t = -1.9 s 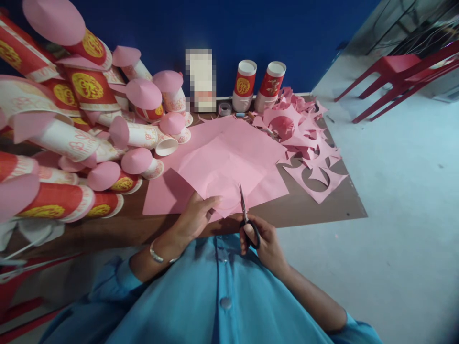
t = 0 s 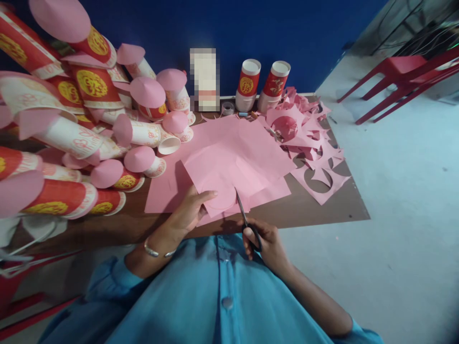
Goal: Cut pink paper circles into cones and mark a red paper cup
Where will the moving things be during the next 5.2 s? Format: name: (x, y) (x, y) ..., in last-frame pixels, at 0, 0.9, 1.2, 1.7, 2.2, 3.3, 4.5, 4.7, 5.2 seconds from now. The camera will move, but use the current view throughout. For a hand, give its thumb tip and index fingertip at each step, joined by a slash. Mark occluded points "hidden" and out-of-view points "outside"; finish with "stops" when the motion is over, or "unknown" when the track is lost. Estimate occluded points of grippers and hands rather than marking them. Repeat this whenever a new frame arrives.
pink paper sheet: (235, 170) (237, 172) (240, 174) (241, 175) (243, 179) (245, 184) stops
left hand: (224, 192)/(222, 175) (224, 194)/(222, 176) (223, 195)/(223, 180) (221, 197)/(224, 184) (221, 200)/(226, 185) (220, 202)/(226, 189) (221, 201)/(230, 183) (219, 199)/(230, 186) (219, 203)/(225, 195)

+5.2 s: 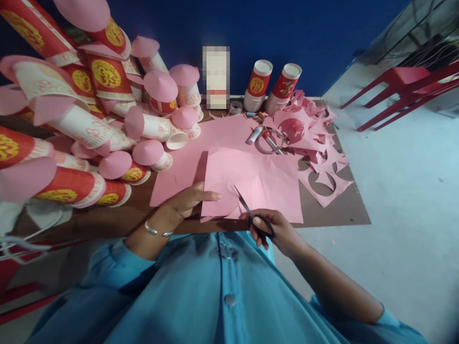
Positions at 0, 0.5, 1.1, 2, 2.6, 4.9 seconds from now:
left hand: (226, 199)/(231, 192) (225, 201)/(230, 196) (228, 194)/(227, 194) (219, 181)/(216, 187) (219, 183)/(215, 186) (223, 184)/(214, 191)

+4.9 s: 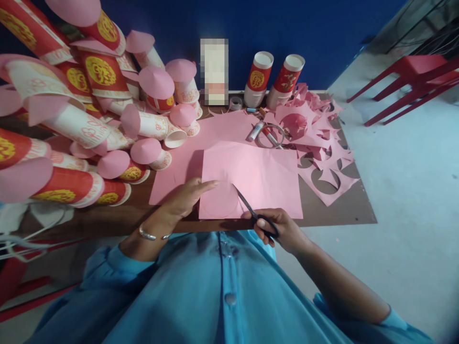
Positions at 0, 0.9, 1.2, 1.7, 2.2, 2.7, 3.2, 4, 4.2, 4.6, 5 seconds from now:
pink paper sheet: (250, 182) (249, 180) (249, 181) (248, 187) (248, 188) stops
left hand: (222, 183)/(214, 189) (223, 184)/(202, 188) (224, 185)/(203, 190) (224, 186)/(202, 192) (225, 187)/(205, 193) (225, 186)/(204, 193) (224, 186)/(203, 191) (224, 185)/(200, 190) (225, 184)/(200, 191) (224, 182)/(201, 187) (226, 183)/(204, 187)

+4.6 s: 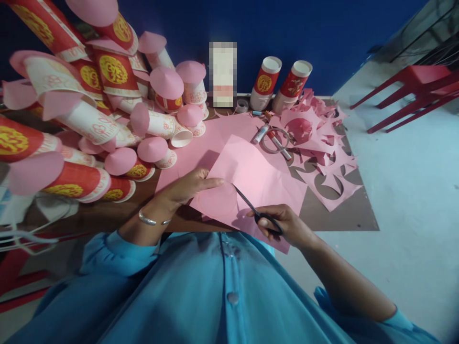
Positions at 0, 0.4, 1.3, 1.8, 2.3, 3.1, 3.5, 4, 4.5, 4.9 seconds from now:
black-handled scissors: (255, 211) (255, 210) (254, 212) (256, 206) (255, 201) (255, 201) (255, 201) (255, 198) (254, 195) (252, 191)
pink paper sheet: (251, 191) (251, 192) (252, 199) (255, 199) (257, 198) (257, 200) (257, 200) stops
pink paper circle piece: hidden hidden hidden (222, 194) (222, 190) (219, 191) (217, 191) (215, 190) stops
left hand: (229, 183)/(205, 187) (231, 184)/(209, 187) (232, 188)/(214, 192) (231, 188)/(224, 192) (228, 185)/(214, 188) (226, 188)/(215, 193) (225, 188)/(216, 193) (223, 190)/(215, 192) (221, 187)/(213, 190) (219, 187)/(212, 190)
right hand: (257, 220)/(243, 216) (256, 219)/(241, 215) (256, 221)/(240, 217) (257, 214)/(243, 211) (255, 209)/(243, 205) (255, 209)/(242, 204) (255, 210)/(243, 205) (254, 209)/(243, 202) (252, 205)/(241, 199) (251, 203)/(242, 197)

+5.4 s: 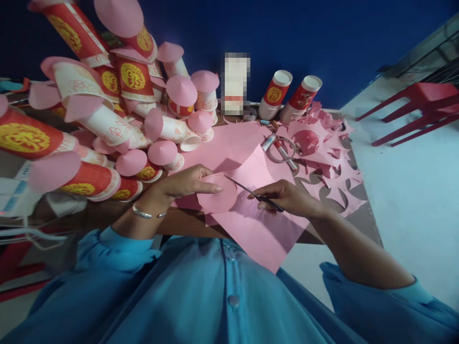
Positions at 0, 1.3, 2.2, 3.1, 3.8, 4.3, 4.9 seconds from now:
black-handled scissors: (257, 196) (247, 186) (237, 177) (250, 148) (251, 155) (233, 170) (233, 170)
pink paper sheet: (258, 209) (255, 207) hidden (248, 204) stops
pink paper circle piece: (218, 194) (210, 194) hidden (220, 170) (220, 157) (207, 155) (209, 157)
left hand: (225, 192)/(217, 195) (218, 193)/(205, 194) unknown
right hand: (255, 207)/(244, 200) (249, 198)/(239, 194) (236, 186)/(229, 182) (237, 158)/(242, 148) (239, 163)/(242, 156) (226, 181)/(226, 173) (228, 181)/(227, 179)

